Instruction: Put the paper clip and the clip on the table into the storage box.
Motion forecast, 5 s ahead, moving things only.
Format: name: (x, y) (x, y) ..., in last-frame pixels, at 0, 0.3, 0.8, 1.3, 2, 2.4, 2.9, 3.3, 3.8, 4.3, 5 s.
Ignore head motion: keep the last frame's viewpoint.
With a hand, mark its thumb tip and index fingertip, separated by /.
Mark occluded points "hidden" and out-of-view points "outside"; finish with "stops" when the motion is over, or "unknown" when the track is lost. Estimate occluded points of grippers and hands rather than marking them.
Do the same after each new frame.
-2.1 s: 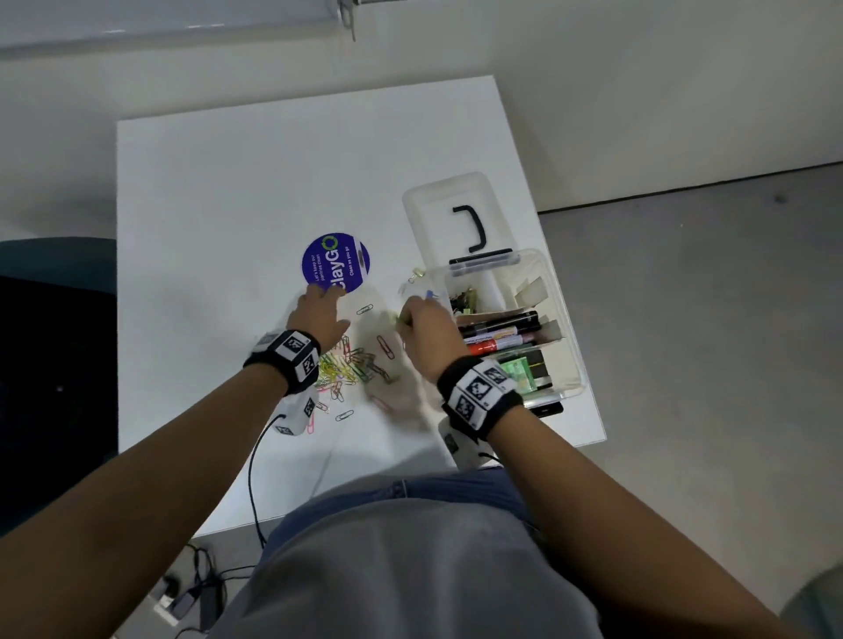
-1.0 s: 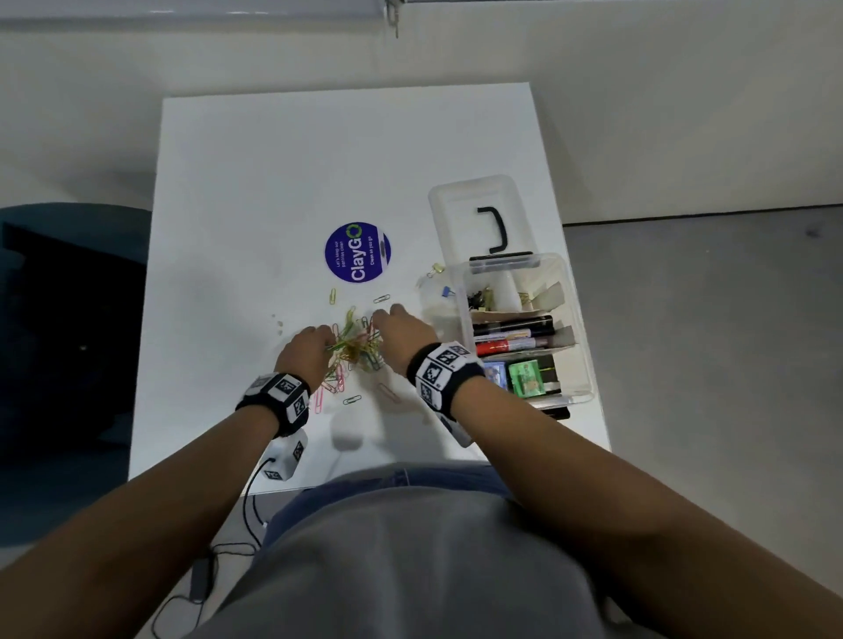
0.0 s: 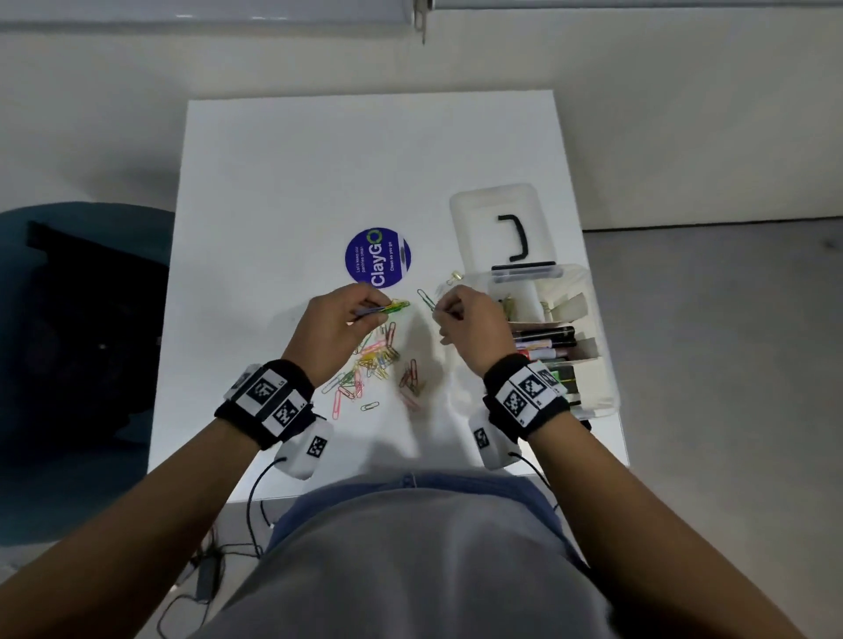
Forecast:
bunch of colored paper clips: (395, 307) (526, 275) (386, 342) (380, 358) (370, 360) (374, 356) (440, 311) (569, 280) (463, 322) (377, 356) (378, 357)
left hand: (384, 316)/(386, 308) (513, 289)/(517, 279) (542, 296)/(561, 272) (362, 367)/(356, 346) (374, 394)/(356, 355) (346, 372)/(351, 369) (421, 318)/(414, 313) (552, 288)/(556, 284) (489, 295)/(494, 287) (343, 423)/(332, 413) (364, 364)/(360, 346)
right hand: (440, 315)/(439, 315) (557, 284)/(557, 284) (574, 302)/(573, 290) (406, 372)/(410, 338) (382, 372)/(386, 349) (406, 355)/(404, 351) (466, 310)/(470, 305) (575, 285)/(576, 280) (542, 288)/(531, 275) (414, 389)/(426, 352) (388, 380)/(390, 346)

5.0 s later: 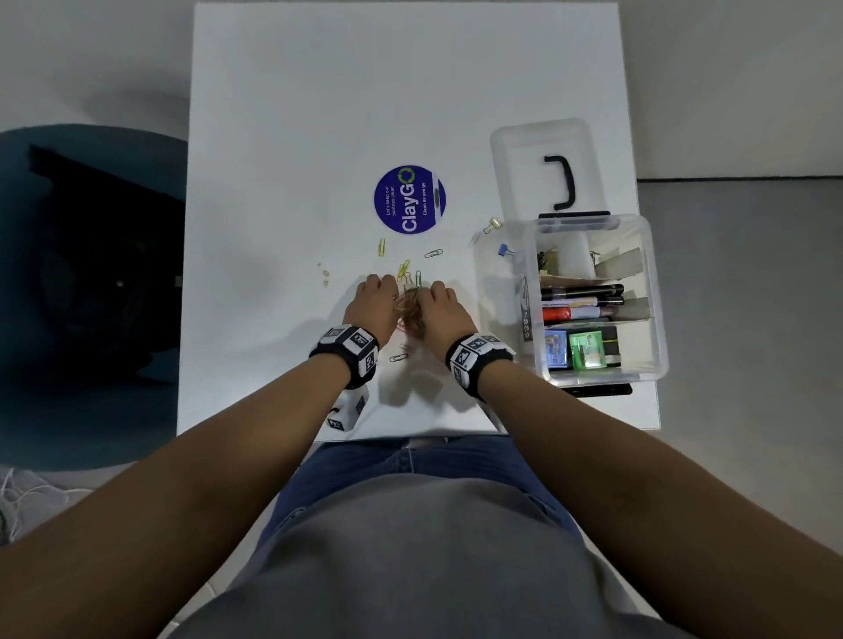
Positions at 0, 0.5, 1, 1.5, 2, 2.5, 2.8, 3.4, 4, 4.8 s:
bunch of colored paper clips: (410, 308) (401, 316) (504, 244) (634, 244) (410, 318) (402, 315) (405, 316) (409, 320) (394, 294) (609, 266)
left hand: (394, 315)/(390, 295) (373, 311)/(373, 313) (490, 251)/(486, 250) (605, 250)/(619, 236) (390, 265)/(391, 231) (365, 301)/(402, 265) (363, 333)/(382, 299) (390, 334)/(393, 314) (391, 295)/(398, 287) (600, 225)/(612, 224)
right hand: (419, 333)/(421, 297) (446, 312)/(436, 308) (540, 245)/(541, 246) (648, 235)/(639, 230) (454, 284)/(451, 255) (442, 292)/(431, 249) (457, 324)/(449, 285) (431, 322)/(425, 306) (459, 285)/(455, 275) (646, 256)/(632, 239)

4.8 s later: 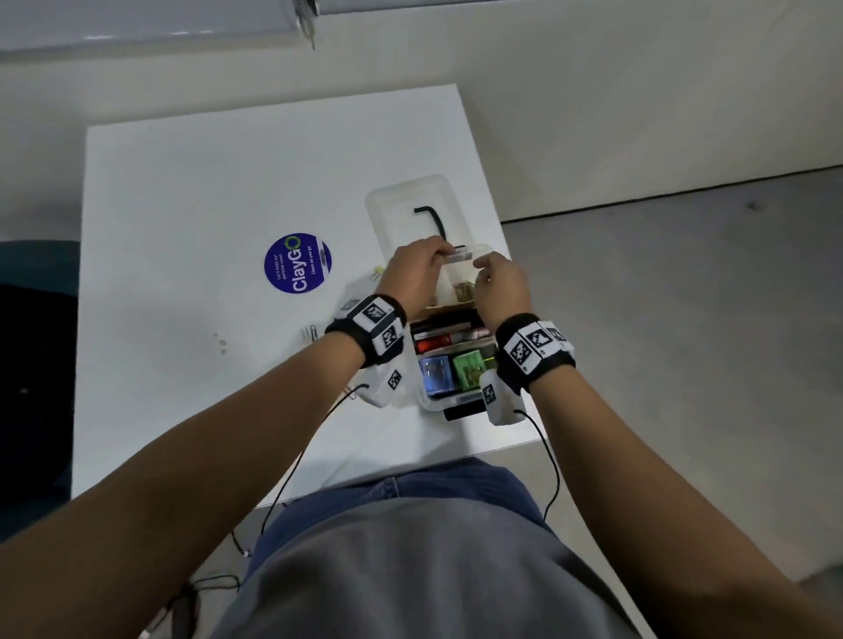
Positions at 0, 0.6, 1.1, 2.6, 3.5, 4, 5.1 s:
bunch of colored paper clips: (464, 291) (464, 291) (305, 381) (474, 260) (306, 383) (309, 374) (306, 380)
left hand: (438, 257)/(452, 255) (294, 424)/(266, 385) (302, 396)/(298, 367) (463, 277)/(467, 259) (277, 395)/(283, 379) (320, 398)/(300, 368) (288, 390)/(284, 376)
right hand: (489, 277)/(477, 265) (356, 403)/(352, 375) (334, 382)/(310, 361) (482, 267)/(481, 261) (348, 376)/(323, 342) (330, 385)/(318, 346) (328, 368)/(319, 357)

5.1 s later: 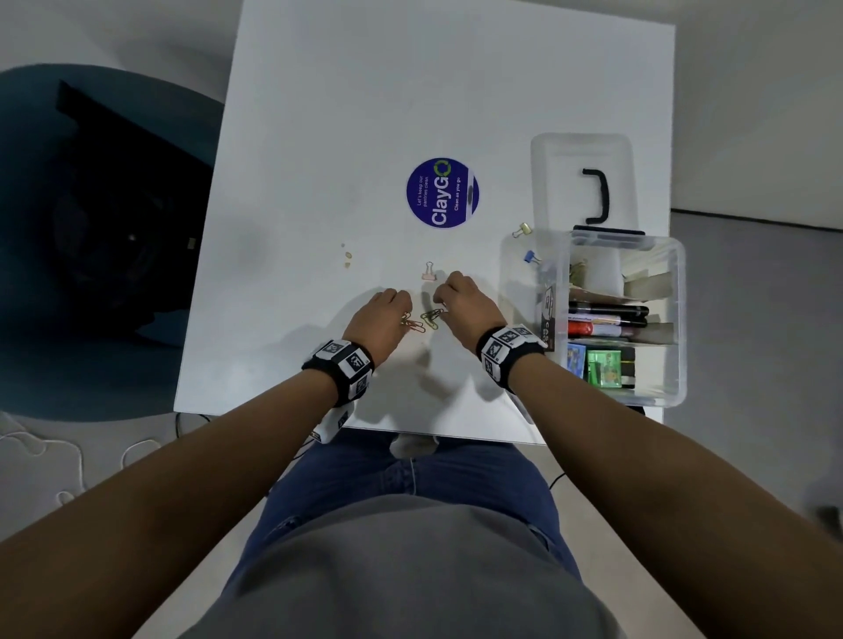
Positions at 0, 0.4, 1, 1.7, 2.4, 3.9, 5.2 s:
clear plastic storage box: (615, 319) (615, 319) (615, 319) (615, 319) (615, 319) (615, 319) (596, 322)
bunch of colored paper clips: (423, 320) (420, 321) (419, 323) (683, 266) (658, 286) stops
left hand: (406, 326)/(405, 310) (405, 325)/(402, 316) (400, 319)/(397, 318) (657, 273)/(651, 275) (408, 314)/(416, 307) (567, 276)/(564, 277) (528, 253)/(530, 239)
right hand: (449, 316)/(441, 300) (430, 331)/(430, 315) (461, 318)/(447, 304) (688, 264)/(686, 253) (471, 303)/(459, 290) (625, 280)/(624, 270) (685, 282)/(674, 273)

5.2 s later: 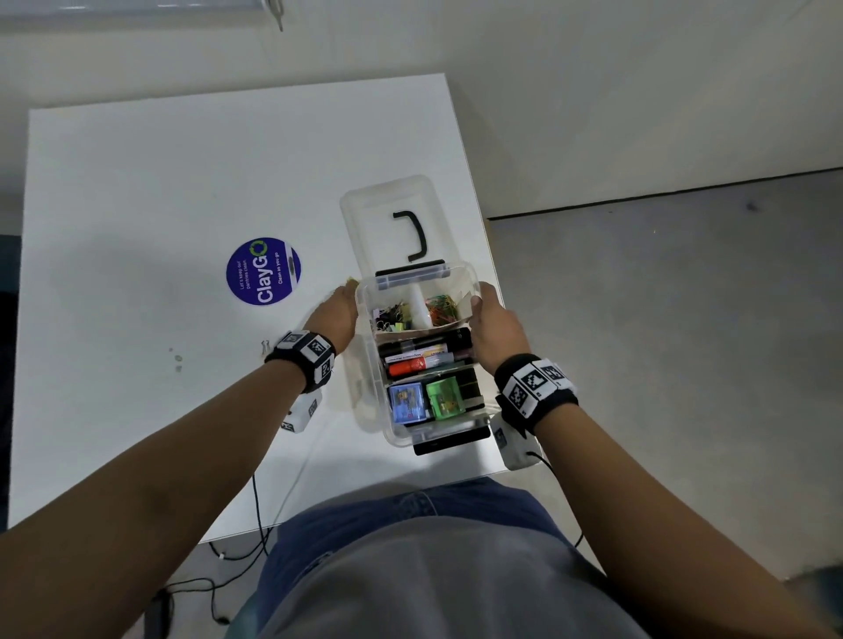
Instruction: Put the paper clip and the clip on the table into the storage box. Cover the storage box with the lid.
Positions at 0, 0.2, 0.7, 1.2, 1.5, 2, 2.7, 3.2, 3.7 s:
clear plastic storage box: (424, 356) (425, 356) (410, 362) (392, 371) (392, 370) (370, 369) (288, 343) (274, 353) (274, 353)
clear lid with black handle: (399, 229) (399, 229) (399, 229) (399, 229) (399, 229) (399, 229) (429, 255) (354, 296) (286, 331)
left hand: (350, 307)/(353, 292) (344, 292)/(348, 270) (300, 322)/(312, 307) (278, 342)/(246, 346) (272, 319)/(267, 331) (319, 307)/(327, 290) (191, 354)/(189, 327) (263, 273)/(288, 272) (179, 308)/(177, 286)
right hand: (477, 299)/(474, 291) (476, 300)/(475, 291) (456, 303)/(456, 295) (436, 311)/(438, 301) (435, 310)/(438, 303) (418, 294)/(420, 309) (447, 317)/(430, 302) (313, 318)/(333, 321) (328, 321)/(344, 282)

